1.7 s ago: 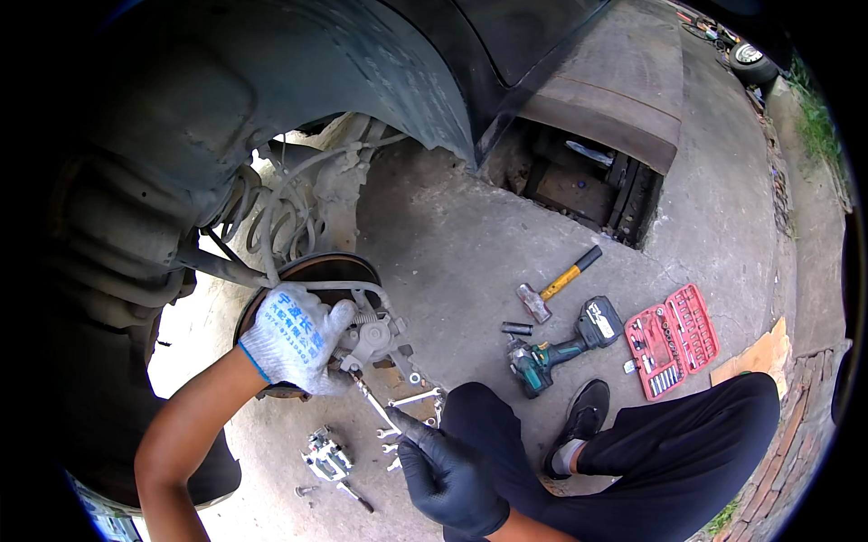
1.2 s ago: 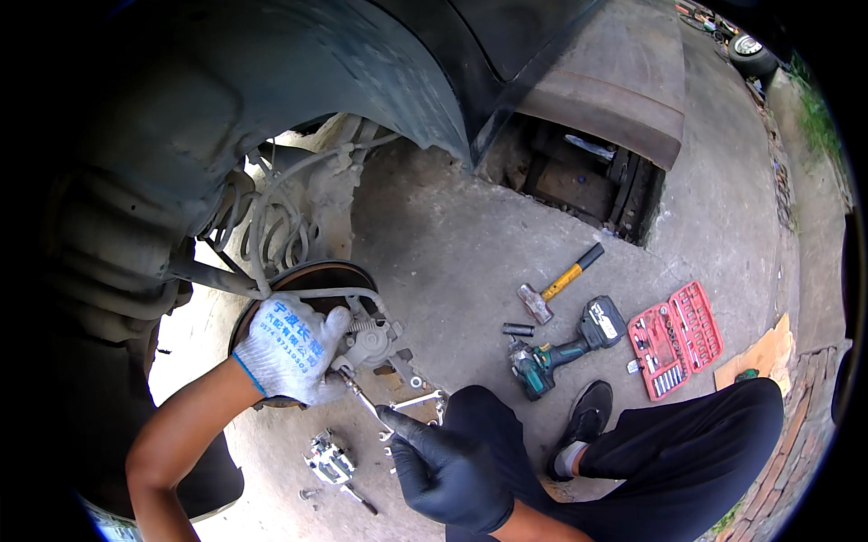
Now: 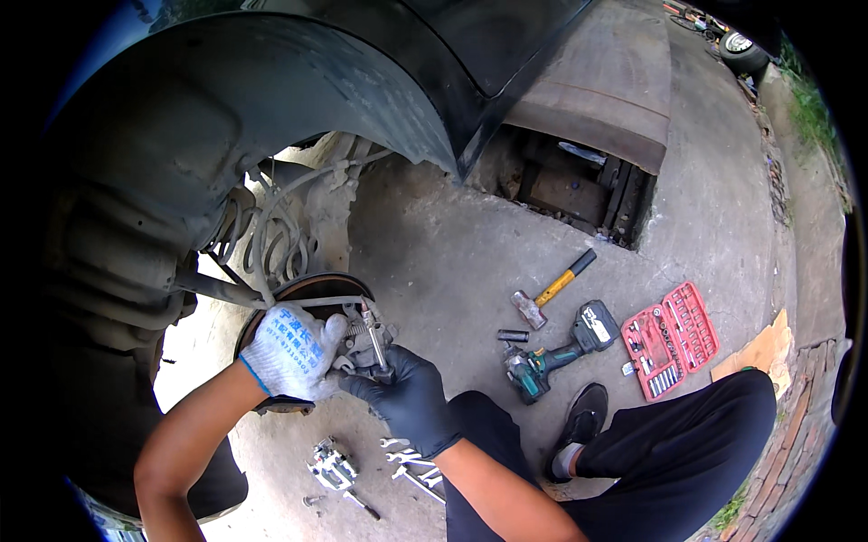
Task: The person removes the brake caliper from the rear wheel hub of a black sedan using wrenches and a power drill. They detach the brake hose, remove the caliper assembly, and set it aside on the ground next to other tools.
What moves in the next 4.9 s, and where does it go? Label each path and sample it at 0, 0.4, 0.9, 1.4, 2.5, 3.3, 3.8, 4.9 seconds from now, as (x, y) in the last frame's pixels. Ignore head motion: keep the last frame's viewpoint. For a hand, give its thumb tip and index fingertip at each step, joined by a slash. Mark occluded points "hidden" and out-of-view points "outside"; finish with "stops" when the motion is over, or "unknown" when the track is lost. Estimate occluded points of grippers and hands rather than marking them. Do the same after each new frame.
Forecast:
dirty grey brake caliper: (361, 344) (360, 344) (358, 335) (361, 336) (364, 335) (368, 327) (368, 326) (376, 325)
black-handled screwdriver: (377, 350) (376, 348) (355, 369) (353, 369) (362, 354) (383, 396) (383, 391) (385, 374)
left hand: (341, 377)/(327, 333) (339, 375)/(326, 333) (353, 369)/(329, 323) (356, 365)/(330, 321) (354, 361)/(336, 320) (357, 352)/(334, 311) (356, 353)/(331, 316) (368, 351)/(337, 315)
right hand: (344, 377)/(357, 363) (349, 370)/(361, 361) (372, 372)/(364, 340) (364, 370)/(360, 347) (365, 362)/(362, 347) (380, 430)/(391, 380) (378, 423)/(387, 369) (400, 411)/(392, 369)

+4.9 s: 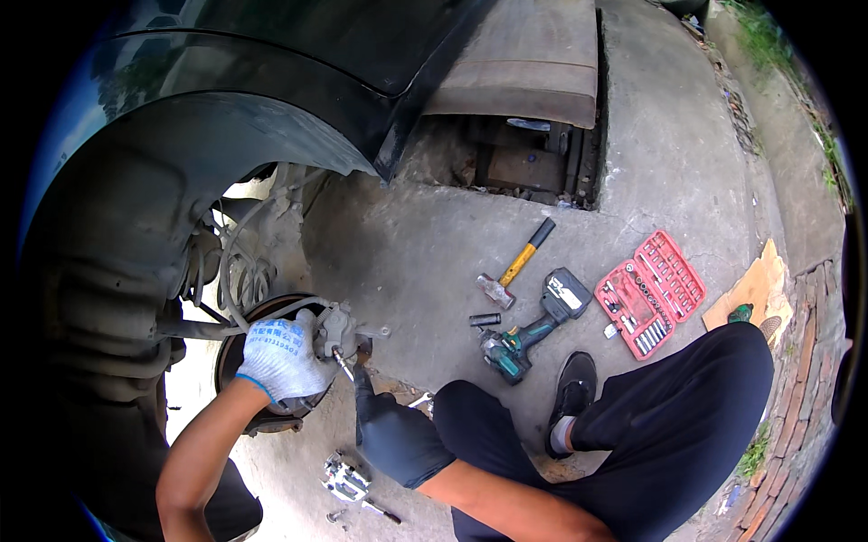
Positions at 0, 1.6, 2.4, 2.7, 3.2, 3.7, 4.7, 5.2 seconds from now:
dirty grey brake caliper: (336, 333) (336, 323) (335, 320) (336, 316) (341, 323) (341, 331) (337, 345) (335, 352)
black-handled screwdriver: (353, 378) (363, 365) (370, 346) (378, 336) (386, 352) (385, 365) (368, 385) (361, 379)
left hand: (332, 359)/(300, 331) (337, 347)/(305, 324) (340, 347)/(306, 326) (343, 345)/(304, 324) (343, 356)/(301, 312) (355, 363)/(303, 320) (339, 379)/(306, 344) (338, 392)/(303, 357)
right hand: (375, 411)/(356, 372) (387, 390)/(371, 350) (406, 353)/(373, 325) (402, 333)/(392, 318) (402, 358)/(398, 348) (393, 368)/(390, 357) (378, 391)/(376, 381) (380, 376)/(377, 367)

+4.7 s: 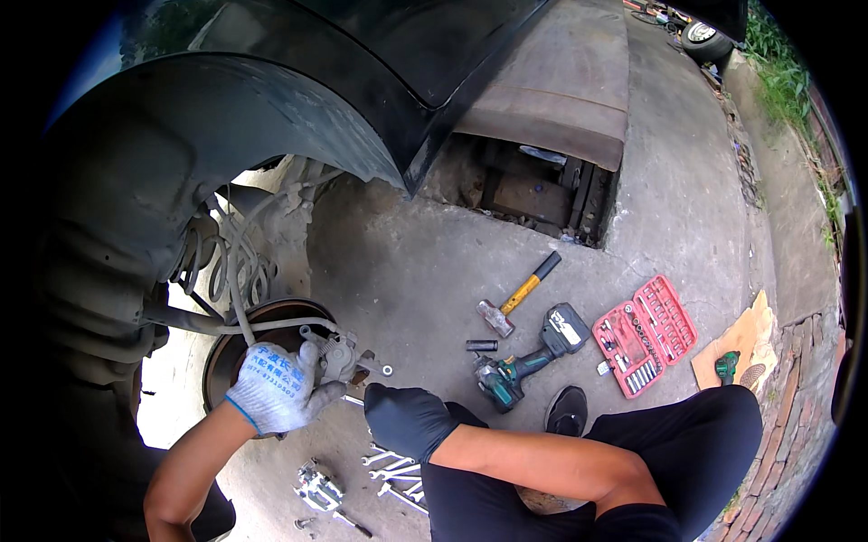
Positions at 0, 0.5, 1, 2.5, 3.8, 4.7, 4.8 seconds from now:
dirty grey brake caliper: (336, 360) (333, 367) (334, 369) (339, 374) (337, 361) (322, 368) (319, 374)
black-handled screwdriver: (364, 404) (356, 397) (379, 383) hidden hidden (448, 379) (405, 343)
grey parking brake cable: (233, 285) (233, 285) (233, 285) (250, 287) (239, 304) (245, 304) (241, 311)
thin grey brake hose: (281, 324) (281, 327) (277, 329) (249, 337) (269, 326) (260, 351) (261, 355)
left hand: (335, 396)/(303, 355) (332, 409)/(299, 369) (343, 415)/(301, 366) (337, 389)/(338, 395) (278, 371)/(288, 367) (271, 373)/(285, 369) (264, 378)/(280, 376)
right hand: (373, 411)/(372, 400) (376, 396)/(374, 387) (392, 379)/(392, 369) (362, 378)/(366, 356) (514, 337)/(520, 332) (460, 396)/(428, 385) (425, 384)/(394, 363)

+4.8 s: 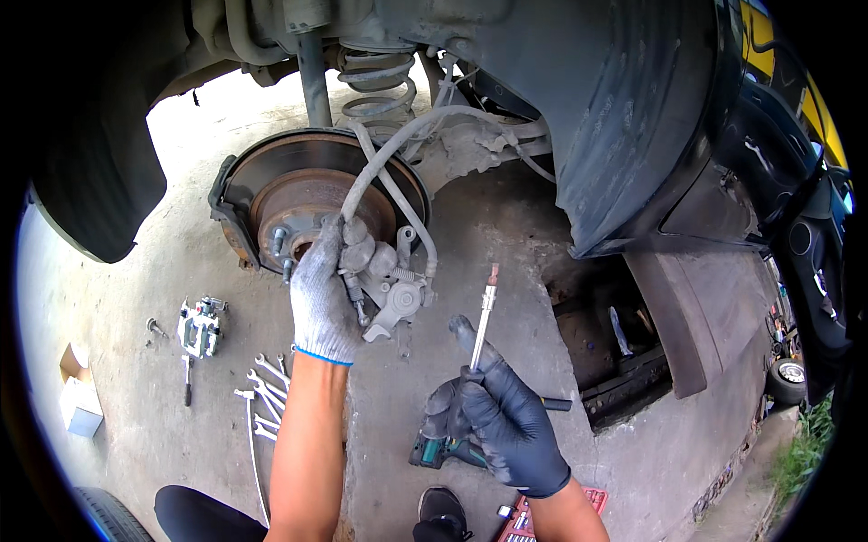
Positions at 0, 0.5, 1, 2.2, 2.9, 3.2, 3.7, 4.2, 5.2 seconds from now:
dirty grey brake caliper: (380, 280) (390, 278) (382, 279) (372, 298) (391, 286) (386, 285) (383, 287) (379, 286) (386, 291)
black-handled screwdriver: (477, 352) (419, 343) (408, 323) (350, 337) (384, 316) (380, 320) (378, 319) (382, 320) (292, 354)
grey parking brake cable: (387, 150) (390, 151) (391, 151) (383, 164) (413, 160) (408, 160) (406, 160) (402, 164) (396, 158)
thin grey brake hose: (403, 205) (408, 208) (405, 207) (364, 152) stops
left hand: (330, 217)/(349, 236) (329, 228)/(361, 236) (327, 224)/(347, 247) (348, 350)/(376, 361) (380, 348)/(388, 339) (373, 342)/(388, 344) (378, 348)/(381, 342) (382, 336)/(383, 346) (308, 313)/(323, 327)
right hand: (454, 401)/(442, 353) (433, 374)/(430, 321) (435, 364)/(418, 307) (377, 250)/(385, 239) (365, 214)/(363, 242) (364, 217)/(362, 242) (358, 215)/(353, 231) (357, 214)/(353, 234) (348, 223)/(348, 244)

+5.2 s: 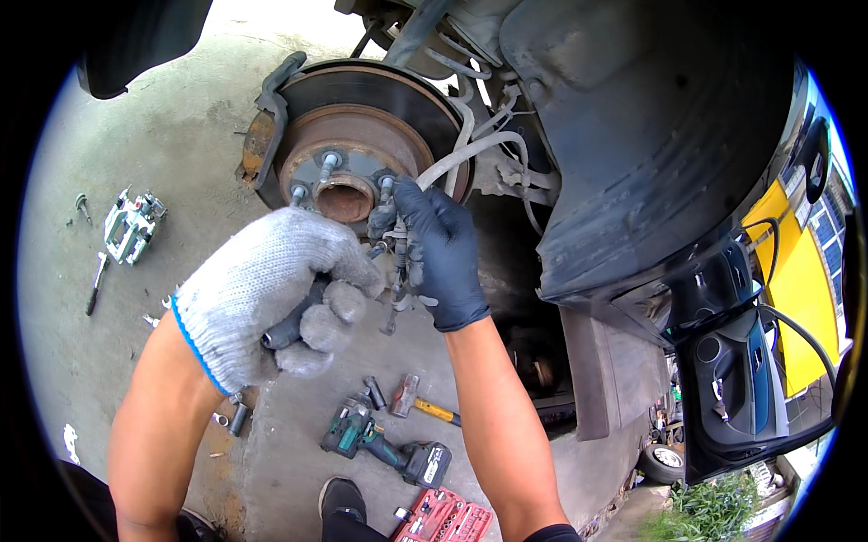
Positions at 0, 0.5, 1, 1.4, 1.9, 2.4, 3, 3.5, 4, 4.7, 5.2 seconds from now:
dirty grey brake caliper: (393, 264) (385, 264) (392, 264) (392, 264) (381, 274) (372, 231) (315, 206) (324, 199) (365, 169) (395, 187) (393, 163)
black-handled screwdriver: (315, 301) (310, 289) (447, 359) (436, 373) (456, 396) (403, 364) (465, 341) (475, 305) (483, 248) (482, 269) (492, 263)
grey parking brake cable: (468, 150) (468, 151) (469, 146) (469, 146) (510, 138) (547, 164) (492, 146) (493, 138) (505, 101) (522, 116) (509, 112)
thin grey brake hose: (462, 135) (462, 135) (462, 135) (462, 135) (475, 138) (499, 160) (450, 150) (461, 131) (482, 76) (497, 97) (489, 92)
left hand: (357, 260)/(367, 281) (344, 270)/(348, 288) (415, 404)/(431, 322) (314, 260)/(324, 274) (318, 254)/(341, 254) (275, 144)/(278, 125) (240, 145)/(255, 136) (258, 114)/(238, 99) (415, 210)/(398, 170) (423, 220)/(388, 201) (418, 201)/(402, 170)
right hand: (397, 184)/(377, 204) (392, 196)/(384, 213) (405, 360)/(389, 332) (445, 342)/(416, 336) (454, 373)/(438, 362) (398, 359)/(391, 329) (459, 392)/(486, 329) (469, 357)/(502, 285) (470, 306)/(507, 222) (483, 337)/(504, 265) (499, 343)/(523, 252)

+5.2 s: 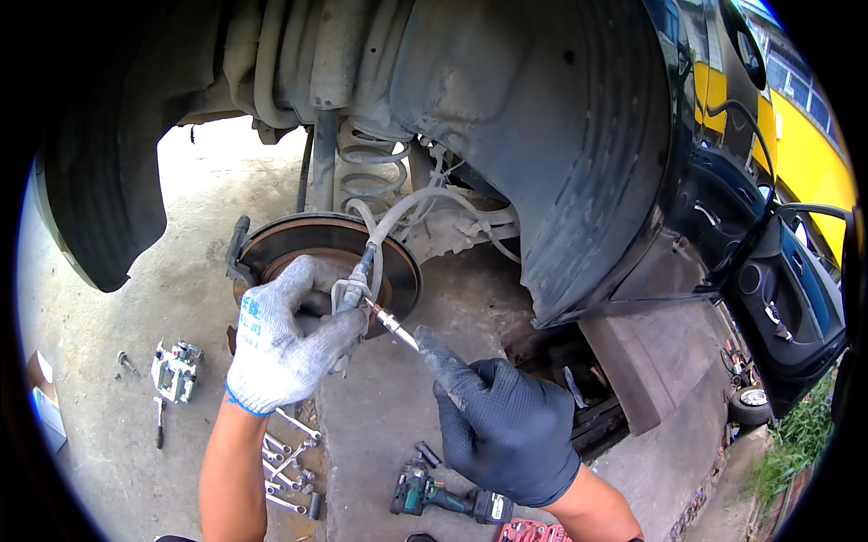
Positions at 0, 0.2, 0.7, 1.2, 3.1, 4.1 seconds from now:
dirty grey brake caliper: (319, 305) (318, 305) (331, 334) (335, 334) (321, 344) (311, 329)
black-handled screwdriver: (418, 348) (411, 341) (424, 359) (432, 359) (450, 462) hidden
grey parking brake cable: (399, 210) (398, 209) (409, 216) (411, 215) (440, 225) (450, 234)
thin grey brake hose: (365, 213) (363, 210) (372, 223) (374, 224) (391, 235) (391, 243)
left hand: (357, 316)/(338, 297) (361, 318)/(346, 298) (367, 336)/(360, 317) (374, 328)/(368, 304) (397, 356)/(389, 341) (404, 372)/(392, 339)
right hand: (455, 403)/(431, 336) (450, 396)/(422, 325) (464, 422)/(434, 348) (466, 424)/(445, 347) (448, 433)/(452, 420) (446, 236)/(452, 282)

